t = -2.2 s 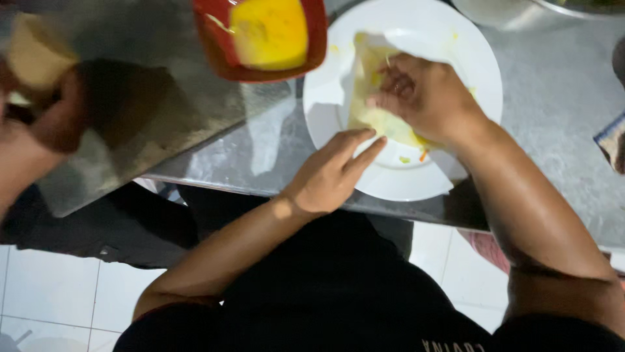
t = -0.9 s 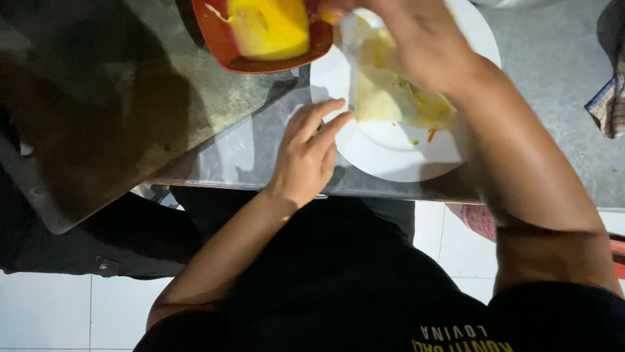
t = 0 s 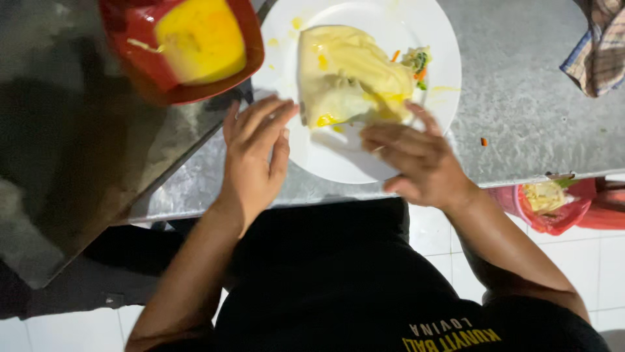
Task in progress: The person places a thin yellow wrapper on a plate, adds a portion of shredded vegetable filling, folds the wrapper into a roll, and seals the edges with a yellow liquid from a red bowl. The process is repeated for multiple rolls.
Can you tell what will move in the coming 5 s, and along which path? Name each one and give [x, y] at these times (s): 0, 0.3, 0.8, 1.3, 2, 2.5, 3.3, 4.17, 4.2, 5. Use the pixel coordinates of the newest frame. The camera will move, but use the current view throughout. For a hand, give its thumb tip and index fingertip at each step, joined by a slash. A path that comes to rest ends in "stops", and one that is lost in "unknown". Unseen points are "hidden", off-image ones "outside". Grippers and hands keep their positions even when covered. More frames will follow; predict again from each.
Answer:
filled pale yellow spring roll wrapper: [352, 78] [356, 83] [356, 97] [339, 86] [330, 82] [334, 77] [326, 69] stops
left hand: [285, 131]/[299, 105] [386, 79]/[400, 63] [400, 75]/[395, 69] [373, 62]/[374, 54] [351, 54]/[355, 56] [314, 57]/[336, 51] [295, 117]/[302, 105] [304, 153]/[301, 136] [301, 152]/[297, 135] [275, 148]/[277, 131]
right hand: [376, 182]/[370, 145] [454, 119]/[453, 118] [400, 114]/[417, 92] [378, 110]/[384, 102] [342, 142]/[348, 121] [347, 146]/[361, 120] [341, 171]/[345, 134] [310, 119]/[317, 83] [296, 111]/[299, 72] [348, 127]/[326, 106]

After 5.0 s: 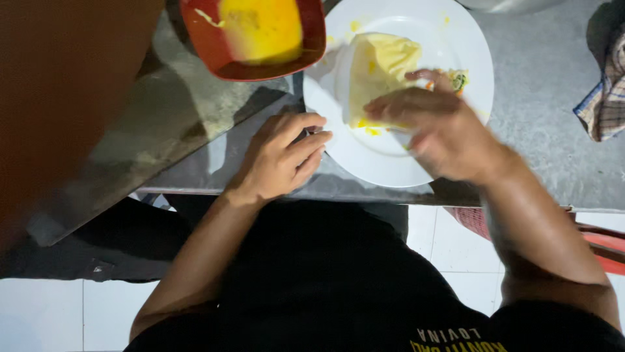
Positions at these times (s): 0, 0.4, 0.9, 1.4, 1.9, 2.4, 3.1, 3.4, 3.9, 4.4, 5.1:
left hand: [321, 152]/[328, 136] [320, 151]/[329, 138] [342, 140]/[363, 116] [335, 125]/[366, 118] [349, 120]/[364, 109] [351, 117]/[364, 101] [352, 119]/[361, 107] [354, 118]/[366, 101] [355, 107]/[374, 79] [355, 80]/[371, 48] [364, 80]/[373, 47]
right hand: [411, 143]/[380, 120] [399, 187]/[392, 148] [400, 142]/[411, 119] [403, 134]/[397, 118] [392, 127]/[398, 112] [393, 128]/[401, 115] [397, 129]/[404, 113] [401, 126]/[411, 110] [413, 111]/[396, 86] [400, 103]/[388, 71] [394, 100]/[390, 61]

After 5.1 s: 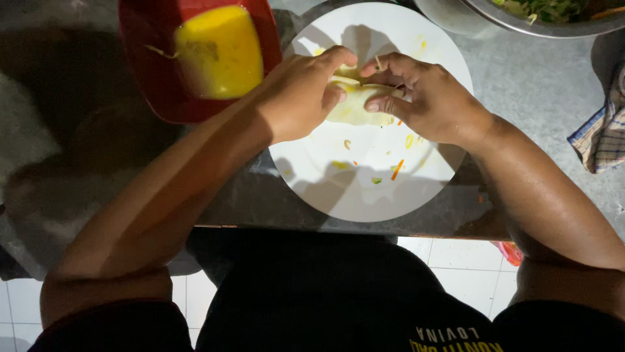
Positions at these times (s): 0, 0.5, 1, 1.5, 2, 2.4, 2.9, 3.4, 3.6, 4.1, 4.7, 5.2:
filled pale yellow spring roll wrapper: [359, 98] [362, 94] [356, 92] [356, 90] [350, 91] [350, 93] [356, 95] [357, 93] [358, 88] [360, 86] [336, 84] [359, 91]
left hand: [341, 90]/[348, 62] [331, 86]/[341, 78] [331, 77]/[346, 52] [344, 100]/[348, 50] [352, 62]/[338, 61] [340, 57]/[335, 54] [335, 110]/[336, 77] [334, 120]/[359, 77] [336, 123]/[354, 75] [348, 132]/[362, 100] [348, 148]/[361, 112] [344, 154]/[362, 116]
right hand: [369, 107]/[364, 74] [366, 97]/[373, 74] [371, 87]/[377, 71] [374, 93]/[385, 57] [366, 63]/[375, 63] [366, 62]/[367, 54] [370, 96]/[384, 68] [370, 124]/[383, 85] [406, 92]/[419, 78] [364, 76]/[365, 61] [347, 53]/[325, 58] [399, 133]/[401, 102]

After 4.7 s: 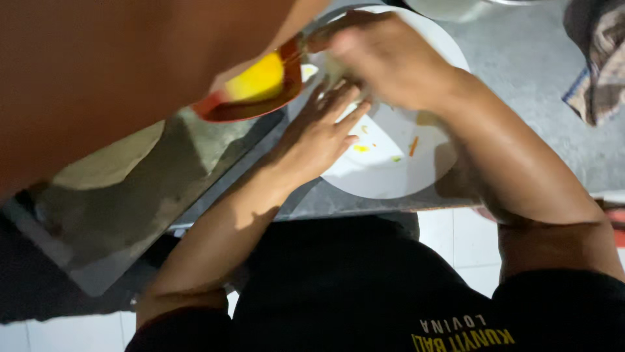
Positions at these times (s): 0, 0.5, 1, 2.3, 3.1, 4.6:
filled pale yellow spring roll wrapper: [337, 78] [361, 83] [367, 88] [365, 85] [367, 133] [373, 140]
left hand: [356, 143]/[366, 105] [351, 150]/[367, 110] [358, 126]/[360, 73] [351, 111]/[355, 63] [367, 133]/[361, 114] [364, 167]/[370, 136]
right hand: [338, 52]/[321, 56] [405, 125]/[406, 90] [394, 101]/[410, 60] [371, 116]/[367, 68] [382, 113]/[377, 107] [395, 108]/[391, 99]

